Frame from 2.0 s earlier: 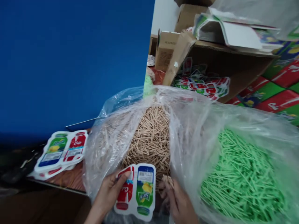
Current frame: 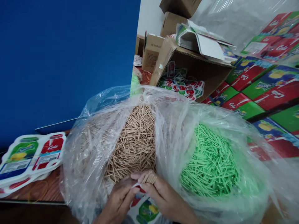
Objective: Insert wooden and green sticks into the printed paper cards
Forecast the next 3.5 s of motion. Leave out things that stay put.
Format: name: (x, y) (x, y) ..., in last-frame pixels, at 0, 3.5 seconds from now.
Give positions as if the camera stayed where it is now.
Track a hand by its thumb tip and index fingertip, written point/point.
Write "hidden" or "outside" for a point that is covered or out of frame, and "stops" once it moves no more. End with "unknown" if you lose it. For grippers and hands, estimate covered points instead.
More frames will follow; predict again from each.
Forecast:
printed cola and Sprite paper card: (144, 207) (213, 179)
left hand: (138, 190)/(147, 187) (220, 174)/(223, 176)

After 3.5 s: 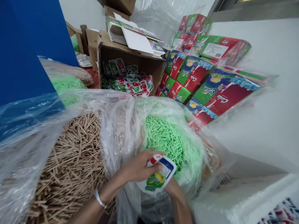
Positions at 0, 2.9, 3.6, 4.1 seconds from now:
printed cola and Sprite paper card: (156, 174) hidden (90, 213) (102, 213)
bunch of green sticks: hidden (126, 199) (114, 190) (105, 187)

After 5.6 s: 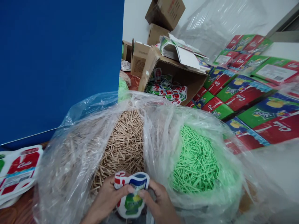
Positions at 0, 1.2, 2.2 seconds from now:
printed cola and Sprite paper card: (131, 194) (137, 179) (127, 190)
left hand: (135, 186)/(134, 184) (125, 181)/(129, 176) (117, 192)/(123, 185)
right hand: (143, 189)/(139, 180) (140, 180)/(138, 180) (136, 193)/(136, 173)

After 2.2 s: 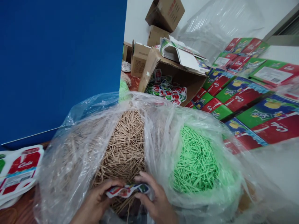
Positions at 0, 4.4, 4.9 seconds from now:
printed cola and Sprite paper card: (12, 171) (12, 171) (4, 181)
left hand: (118, 192)/(124, 186) (11, 177)/(20, 167) outside

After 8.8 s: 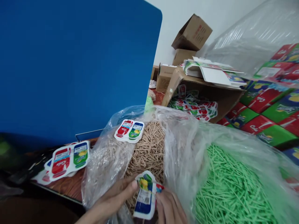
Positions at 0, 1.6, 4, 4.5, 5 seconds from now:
printed cola and Sprite paper card: (147, 195) (150, 206) (151, 217) (143, 214) (143, 210)
left hand: (141, 181)/(145, 181) (87, 137)/(89, 136) (149, 195)/(151, 201) (139, 184)/(136, 201) (138, 185)/(138, 193)
right hand: (158, 199)/(153, 194) (162, 189)/(160, 182) unknown

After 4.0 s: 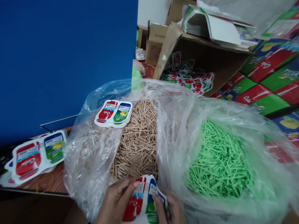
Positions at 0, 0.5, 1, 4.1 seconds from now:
printed cola and Sprite paper card: (144, 200) (135, 202) (135, 196) (123, 221)
left hand: (140, 180)/(143, 184) (128, 174)/(126, 189) (127, 175)/(128, 181) (118, 215)/(126, 216)

